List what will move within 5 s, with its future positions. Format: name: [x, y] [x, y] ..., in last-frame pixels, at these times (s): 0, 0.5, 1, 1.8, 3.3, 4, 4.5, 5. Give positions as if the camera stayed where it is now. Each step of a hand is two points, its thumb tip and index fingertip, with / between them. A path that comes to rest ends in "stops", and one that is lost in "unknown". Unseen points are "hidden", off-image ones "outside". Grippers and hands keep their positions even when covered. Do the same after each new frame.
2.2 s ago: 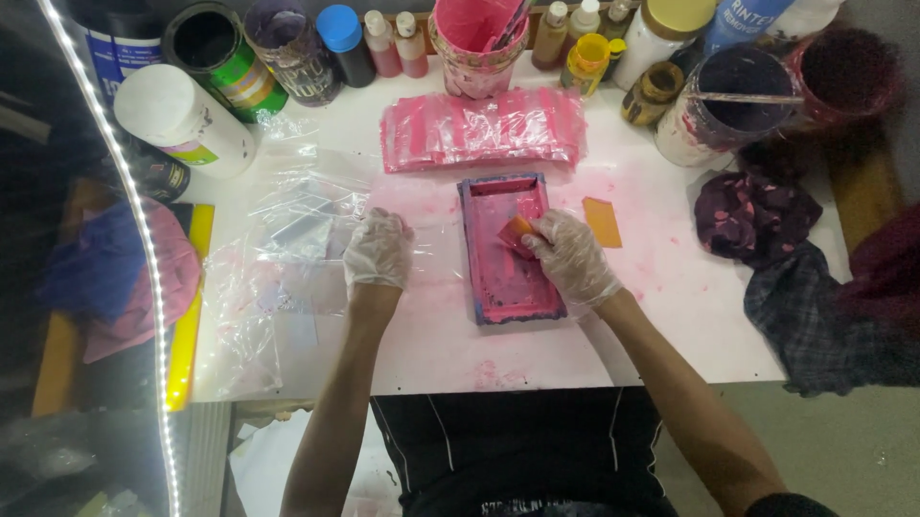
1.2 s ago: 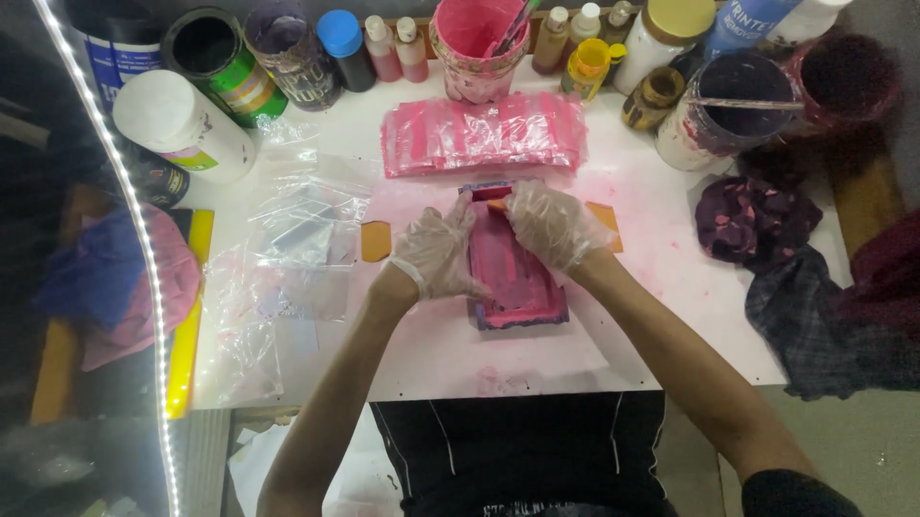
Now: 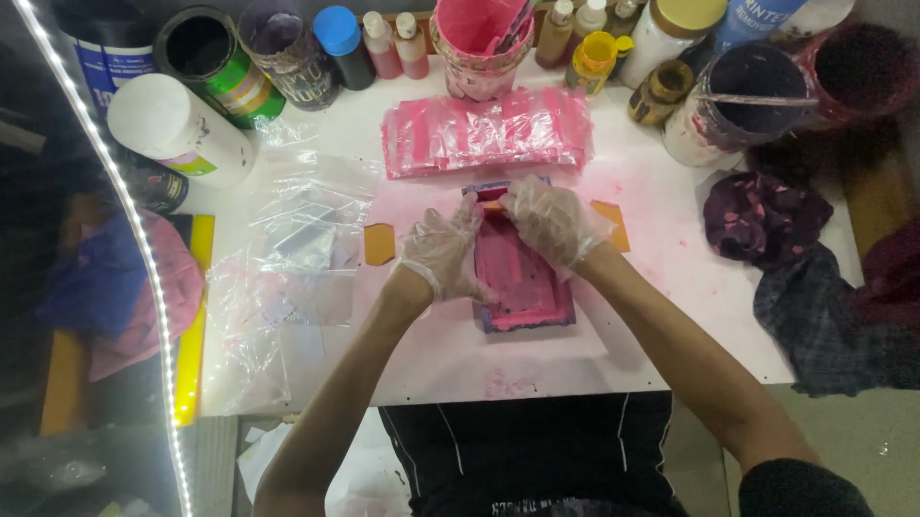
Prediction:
small orange squeegee with pink ink: [494, 208] [513, 284] [516, 259] [505, 269] [516, 287] [508, 266] [519, 251] [493, 231]
right hand: [506, 212]/[509, 201] [513, 291]/[516, 280] [518, 255]/[527, 262] [512, 243]/[523, 241] [532, 285]/[534, 290] [522, 255]/[530, 253] [523, 255]/[526, 242] [499, 231]/[511, 223]

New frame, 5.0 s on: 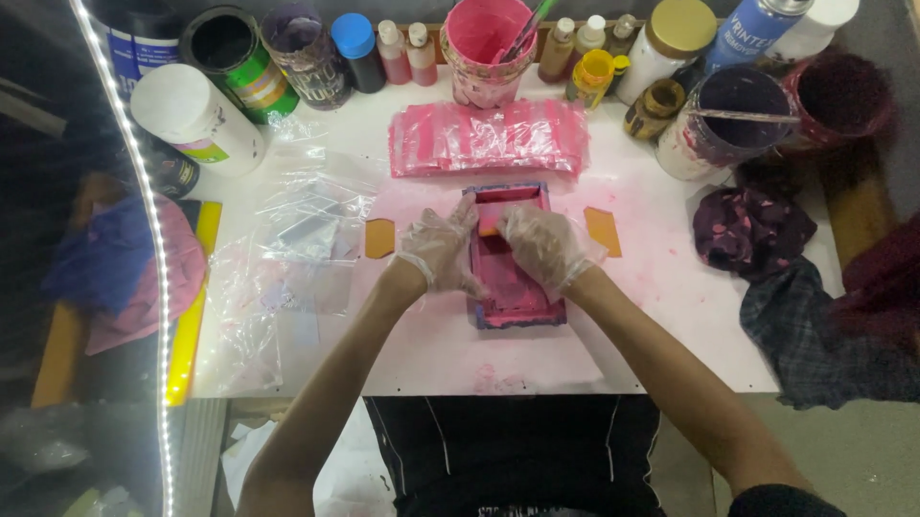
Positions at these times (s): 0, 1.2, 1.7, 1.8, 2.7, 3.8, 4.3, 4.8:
pink-inked screen printing frame: [513, 257] [514, 258] [515, 257] [513, 259] [515, 253] [501, 255] [415, 256] [421, 256]
small orange squeegee with pink ink: [492, 231] [526, 215] [498, 198] [504, 194] stops
clear plastic bag with pink stripes: hidden hidden hidden hidden hidden [563, 233] [563, 233] [533, 251]
left hand: [486, 306]/[476, 212] [490, 311]/[476, 213] [488, 309]/[475, 210] [488, 305]/[475, 210] [494, 222]/[465, 215] [473, 228]/[458, 236] [378, 236]/[367, 234] [385, 235]/[375, 234]
right hand: [497, 234]/[509, 227] [530, 218]/[536, 211] [505, 189]/[508, 179] [522, 181]/[524, 169] [643, 186]/[612, 159] [632, 194]/[604, 157] [645, 195]/[604, 161] [573, 238]/[580, 228]

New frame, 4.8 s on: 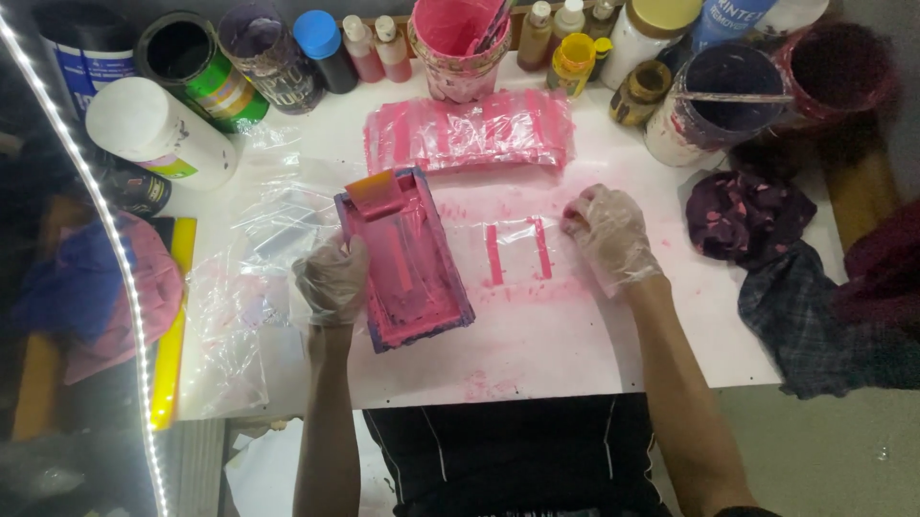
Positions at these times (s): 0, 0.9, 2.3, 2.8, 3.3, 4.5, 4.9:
pink-inked screen printing frame: [404, 258] [469, 256] [442, 265] stops
small orange squeegee with pink ink: [375, 194] [375, 194] [447, 194] [466, 194] [482, 186] [469, 198] [464, 203]
clear plastic bag with pink stripes: [516, 250] [494, 267] [494, 267] [494, 267] [494, 267] [358, 270] hidden
left hand: [364, 239]/[355, 237] [434, 222]/[424, 230] [411, 243]/[399, 249] [421, 234]/[410, 243] [425, 229]/[409, 241] [379, 238]/[377, 223] [391, 251]/[386, 226]
right hand: [563, 229]/[570, 219] [517, 167]/[522, 157] [440, 192]/[447, 181] [457, 191]/[464, 184] [466, 177]/[484, 186] [454, 192]/[462, 190] [454, 200]/[458, 192]

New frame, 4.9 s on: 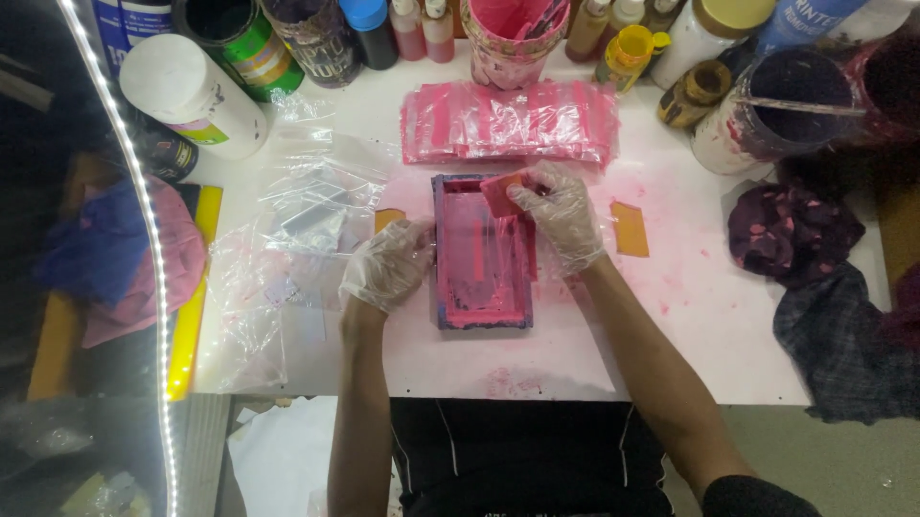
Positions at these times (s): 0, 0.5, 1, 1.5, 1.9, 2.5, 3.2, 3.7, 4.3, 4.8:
small orange squeegee with pink ink: [505, 194] [501, 195] [501, 195] [496, 192] [480, 201] [488, 246] [479, 276] [484, 200] [489, 298] [485, 228]
left hand: [429, 238]/[425, 211] [437, 248]/[437, 225] [463, 254]/[424, 230] [468, 231]/[442, 223] [471, 230]/[454, 239] stops
right hand: [500, 189]/[505, 181] [496, 191]/[503, 178] [498, 192]/[504, 180] [494, 189]/[498, 181] [486, 205]/[488, 195] [474, 256]/[490, 250] [497, 273]/[498, 279] [488, 207]/[495, 202] [500, 298]/[501, 297] [479, 245]/[494, 235]

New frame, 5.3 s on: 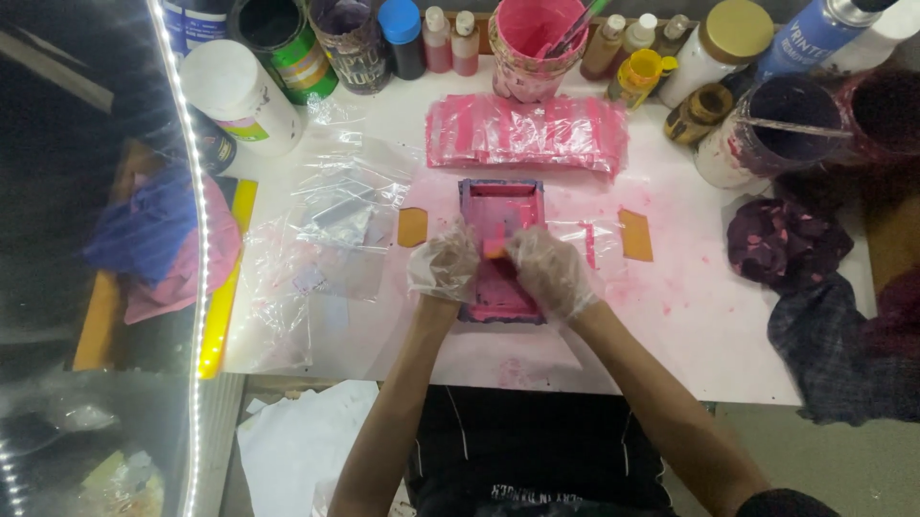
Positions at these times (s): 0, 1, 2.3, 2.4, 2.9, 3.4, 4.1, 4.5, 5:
small orange squeegee with pink ink: [496, 250] [498, 257] [496, 292] [496, 296] [497, 207] [498, 263] [499, 261] [493, 207] [502, 284]
left hand: [480, 227]/[463, 234] [477, 228]/[461, 235] [473, 232]/[458, 239] [473, 233]/[457, 240] [475, 226]/[459, 235] [474, 223]/[458, 231] [475, 227]/[459, 224] [472, 221]/[453, 216] [472, 235]/[459, 246]
right hand: [502, 256]/[509, 253] [499, 260]/[512, 259] [518, 290]/[519, 301] [523, 292]/[523, 310] [496, 211]/[510, 199] [491, 260]/[505, 265] [496, 273]/[508, 261] [488, 216]/[503, 215] [497, 292]/[512, 291]

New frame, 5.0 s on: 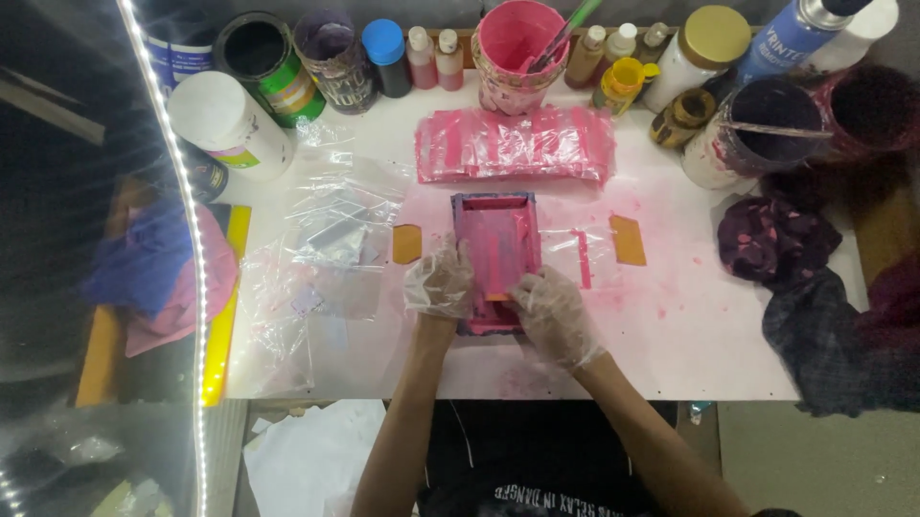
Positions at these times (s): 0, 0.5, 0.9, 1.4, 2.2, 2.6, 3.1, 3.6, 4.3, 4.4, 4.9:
small orange squeegee with pink ink: [499, 297] [489, 235] [489, 254] [496, 303] [489, 268] [500, 311] [507, 280] [490, 208] stops
left hand: [467, 250]/[454, 261] [472, 259]/[459, 256] [469, 244]/[454, 239] [467, 233]/[450, 250] [470, 247]/[456, 261] [468, 237]/[457, 249] [467, 241]/[455, 253] [468, 240]/[455, 255] [467, 240]/[453, 255] [467, 241]/[453, 255] [461, 249]/[453, 236]
right hand: [494, 306]/[509, 304] [487, 244]/[503, 245] [488, 263]/[504, 268] [497, 305]/[510, 306] [486, 271]/[500, 272] [508, 317]/[510, 314] [509, 290]/[509, 283] [493, 213]/[501, 203] [547, 187]/[530, 168] [640, 188]/[577, 156] [701, 207]/[666, 244]

